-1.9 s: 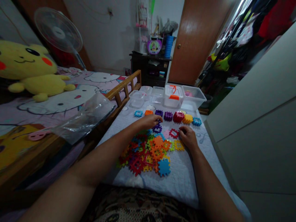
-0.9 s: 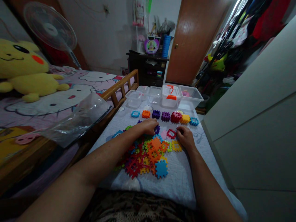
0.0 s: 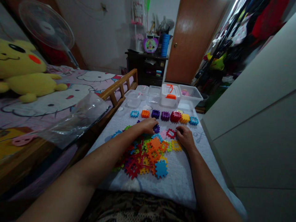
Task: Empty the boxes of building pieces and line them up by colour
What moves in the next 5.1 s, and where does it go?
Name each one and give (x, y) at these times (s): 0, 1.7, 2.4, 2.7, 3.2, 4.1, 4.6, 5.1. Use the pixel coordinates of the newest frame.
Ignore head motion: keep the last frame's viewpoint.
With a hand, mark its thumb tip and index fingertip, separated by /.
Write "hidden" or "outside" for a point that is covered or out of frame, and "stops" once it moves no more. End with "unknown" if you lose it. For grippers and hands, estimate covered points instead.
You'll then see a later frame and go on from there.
dark purple square piece: (156, 128) hidden (155, 112) stops
pile of mixed-colour building pieces: (145, 154) (145, 154) (145, 154) (142, 152) (143, 151) (147, 146) stops
right hand: (178, 131)/(176, 131) (177, 131)/(175, 130) (176, 131)/(174, 131) (171, 133)/(171, 131) (151, 177)/(148, 143) (161, 150)/(158, 136) (170, 142)/(168, 128) (173, 137)/(172, 126)

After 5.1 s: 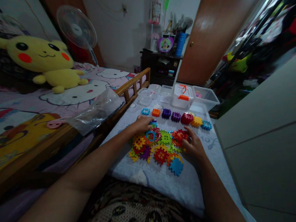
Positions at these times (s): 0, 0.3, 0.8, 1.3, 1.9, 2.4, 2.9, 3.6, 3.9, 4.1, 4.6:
light blue openwork square piece: (128, 130) (128, 130) (128, 130) (128, 130) (129, 125) (131, 124) (131, 126) (132, 129) (136, 127) (136, 127) (129, 125)
left hand: (150, 126)/(154, 122) (151, 127)/(156, 123) (154, 134)/(155, 132) (125, 135)/(133, 127) (130, 125)/(133, 120) (134, 126)/(136, 124) (138, 126)/(136, 127) (131, 134)/(137, 127) (135, 133)/(140, 123) (135, 132)/(140, 123) (130, 129)/(131, 122)
right hand: (183, 139)/(183, 128) (182, 138)/(180, 132) (181, 138)/(179, 134) stops

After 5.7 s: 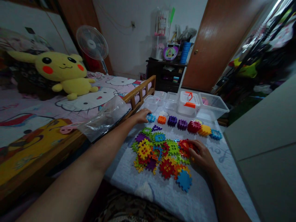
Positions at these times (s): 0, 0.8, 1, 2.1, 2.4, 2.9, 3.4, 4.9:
light blue window square piece: (159, 138) (159, 138) (159, 138) (159, 138) (161, 137) (160, 137) (140, 128) (153, 117)
left hand: (147, 121)/(151, 115) (149, 122)/(155, 118) (150, 122)/(155, 118) (157, 144)/(160, 139) (157, 143)/(159, 141) (156, 141)/(156, 139) (140, 125)/(141, 124) (150, 122)/(154, 115)

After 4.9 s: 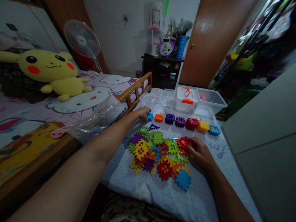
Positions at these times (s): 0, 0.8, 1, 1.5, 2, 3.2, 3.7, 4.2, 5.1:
green hollow square frame piece: (144, 130) (145, 128) (144, 128) (141, 125) stops
green lattice square piece: hidden hidden hidden hidden hidden (138, 138) (138, 138) (138, 136) (142, 124)
left hand: (146, 121)/(151, 113) (145, 133)/(148, 126) (145, 133)/(147, 128) (140, 124)/(142, 120) (141, 128)/(141, 122) (134, 135)/(135, 133) (134, 144)/(139, 135) (135, 140)/(141, 132) (140, 129)/(142, 123)

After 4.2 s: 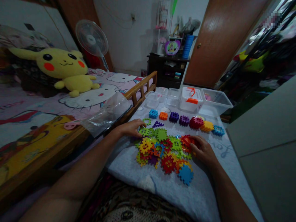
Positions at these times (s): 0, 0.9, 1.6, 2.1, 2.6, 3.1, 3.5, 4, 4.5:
green hollow square frame piece: (147, 121) (147, 122) (144, 113) (145, 113) (144, 114) (144, 116) stops
green lattice square piece: (143, 131) (147, 121) (144, 113) (145, 113) (144, 114) (144, 115) stops
left hand: (140, 136)/(146, 128) (145, 126)/(147, 120) (141, 117)/(144, 111) (141, 117)/(147, 113) (140, 118)/(146, 113) unknown

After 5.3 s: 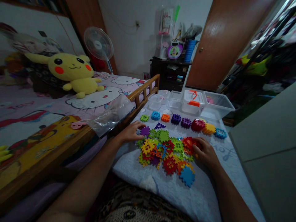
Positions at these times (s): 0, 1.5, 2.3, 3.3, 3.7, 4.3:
purple solid square piece: (145, 131) (186, 120) stops
green solid square piece: (163, 136) (163, 136) (163, 136) (163, 136) (164, 135) (144, 126)
left hand: (143, 137)/(146, 128) (184, 122)/(185, 117) (183, 122)/(186, 116) (163, 143)/(163, 137) (163, 139)/(164, 138) (143, 123)/(145, 122)

